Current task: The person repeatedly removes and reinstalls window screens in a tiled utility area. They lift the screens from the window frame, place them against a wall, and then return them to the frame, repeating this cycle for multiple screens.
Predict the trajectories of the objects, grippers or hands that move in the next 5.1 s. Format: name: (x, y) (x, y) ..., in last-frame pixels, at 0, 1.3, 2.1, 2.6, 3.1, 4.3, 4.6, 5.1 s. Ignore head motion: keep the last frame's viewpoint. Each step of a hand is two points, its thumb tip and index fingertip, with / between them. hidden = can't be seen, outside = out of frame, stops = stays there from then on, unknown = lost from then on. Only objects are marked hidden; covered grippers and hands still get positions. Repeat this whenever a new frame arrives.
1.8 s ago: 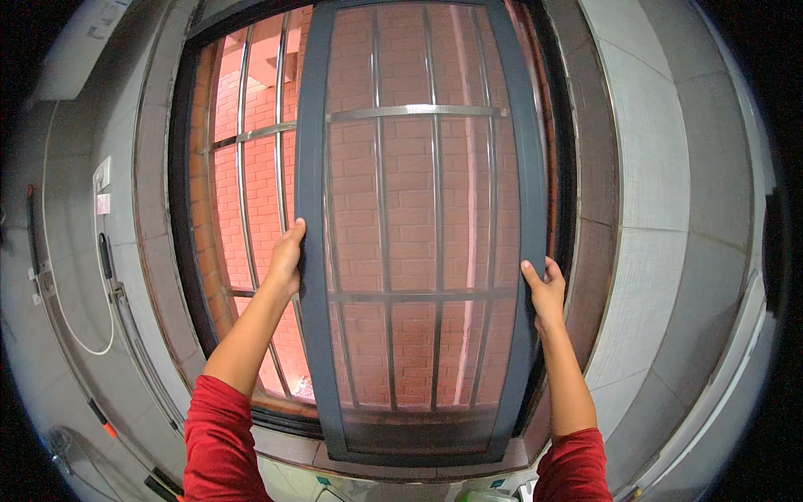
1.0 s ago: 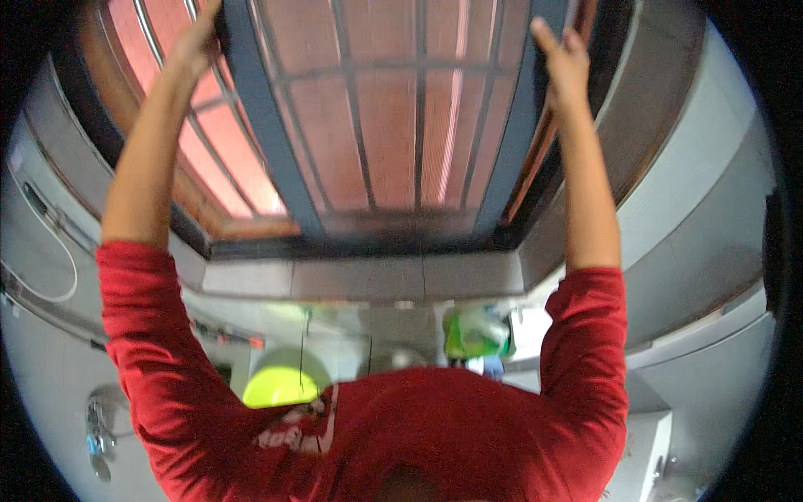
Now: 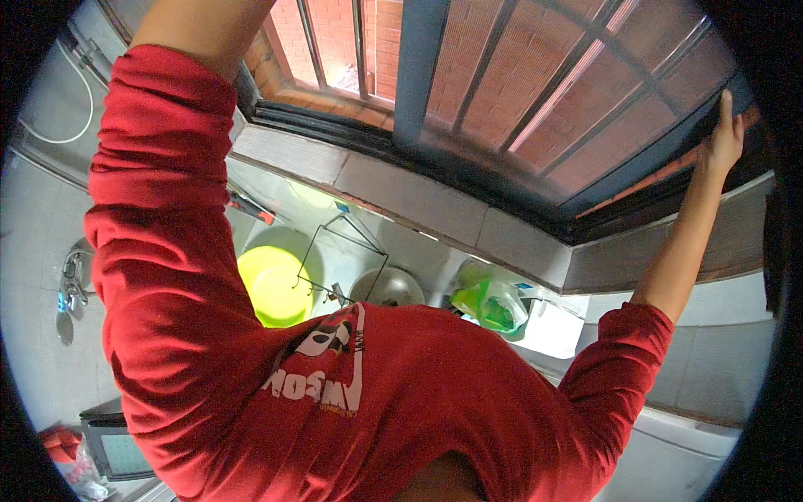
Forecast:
gray-framed mesh window screen: (583, 56) (550, 46) (560, 56) hidden hidden hidden hidden hidden

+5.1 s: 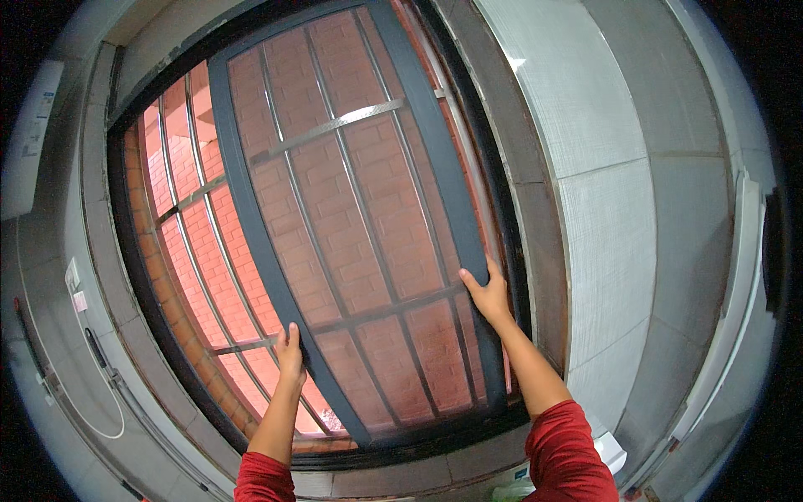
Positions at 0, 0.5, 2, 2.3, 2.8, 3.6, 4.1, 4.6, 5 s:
gray-framed mesh window screen: (354, 222) (354, 224) (357, 223) (359, 222) (356, 221) (382, 313) (387, 320) (372, 247) (360, 221)
right hand: (463, 272)/(482, 253) (463, 272)/(479, 253) (467, 268)/(483, 250) (470, 269)/(483, 252) (465, 266)/(483, 247) (473, 263)/(492, 245) (479, 261)/(504, 239) (473, 270)/(496, 250) (471, 282)/(487, 267)

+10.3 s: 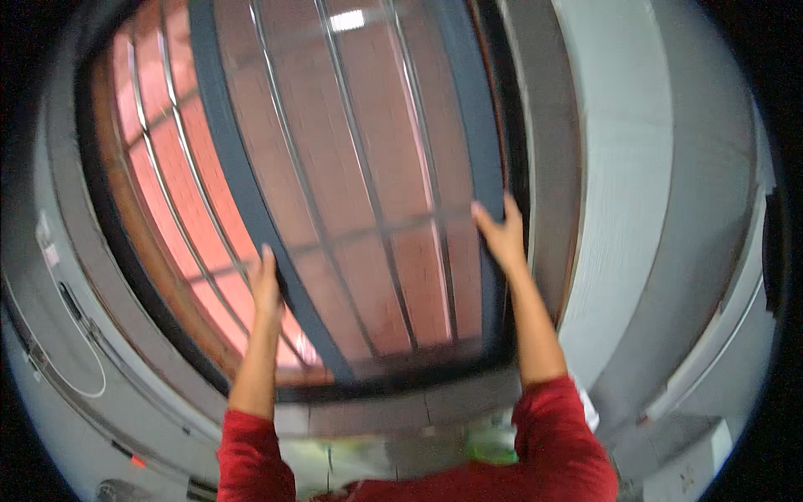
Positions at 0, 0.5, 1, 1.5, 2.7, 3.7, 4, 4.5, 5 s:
gray-framed mesh window screen: (358, 151) (380, 273) (381, 279) (389, 286) (359, 124) (371, 197) (374, 250) (376, 249) (385, 248)
left hand: (265, 249)/(274, 246) (259, 236)/(270, 234) (258, 237)/(267, 237) (256, 246)/(269, 245) (278, 257)/(289, 256) (269, 262)/(288, 259) (271, 266)/(290, 264) (275, 261)/(295, 260) (295, 266)/(306, 268)
right hand: (476, 209)/(490, 190) (472, 195)/(489, 184) (474, 197)/(493, 185) (475, 198)/(492, 187) (490, 224)/(518, 202) (510, 319)/(512, 306) (531, 370)/(526, 362) (582, 419)/(578, 414) (559, 430)/(556, 423)

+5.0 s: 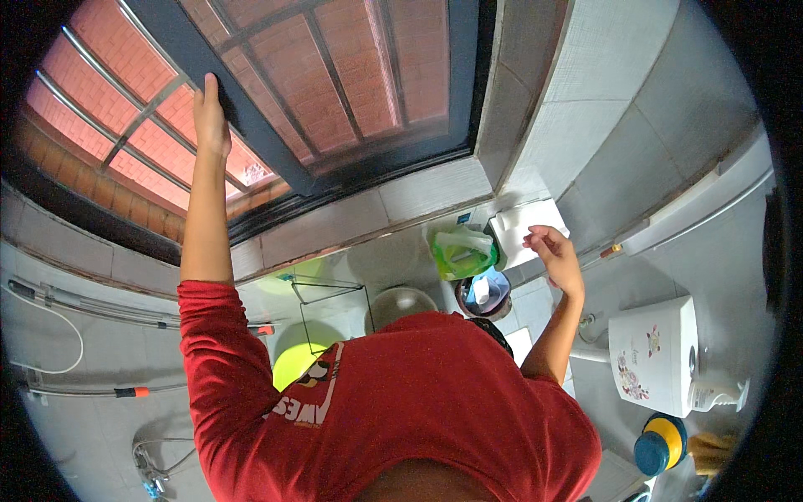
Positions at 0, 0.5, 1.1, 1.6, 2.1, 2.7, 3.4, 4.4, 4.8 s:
gray-framed mesh window screen: (316, 31) outside outside outside outside outside outside outside outside
left hand: (209, 77)/(224, 77) (215, 79)/(226, 79) (209, 78)/(230, 73) (178, 104)/(199, 94) (128, 109)/(154, 90) (139, 183)/(166, 166) (148, 154)/(176, 143) (149, 133)/(178, 119) (157, 110)/(183, 98)
right hand: (534, 238)/(530, 231) (509, 236)/(504, 225) (462, 134)/(456, 126) outside outside (477, 41)/(494, 27) (475, 25)/(484, 14) (477, 8)/(485, 0) outside

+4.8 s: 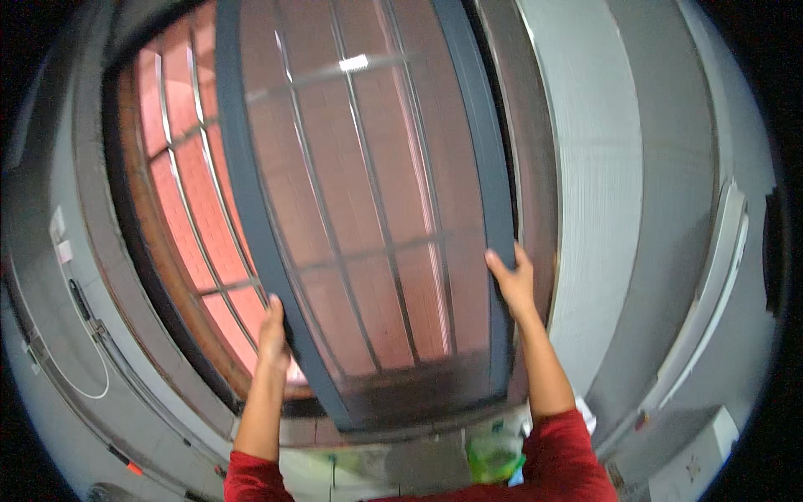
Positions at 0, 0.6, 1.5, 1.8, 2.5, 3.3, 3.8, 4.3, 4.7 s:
gray-framed mesh window screen: (374, 169) (378, 296) (396, 309) (396, 297) (378, 245) (356, 176) (364, 204) (385, 250) (382, 270)
left hand: (271, 295)/(288, 293) (270, 277)/(285, 279) (279, 278)/(292, 277) (281, 278)/(297, 275) (278, 280)/(296, 279) (280, 303)/(294, 302) (274, 323)/(291, 313) (282, 320)/(298, 323) (281, 306)/(293, 310)
right hand: (488, 254)/(499, 240) (475, 236)/(482, 228) (482, 233)/(489, 225) (483, 233)/(490, 227) (494, 256)/(503, 242) (502, 342)/(497, 339) (491, 294)/(501, 269) (522, 332)/(516, 332) (597, 369)/(591, 368)

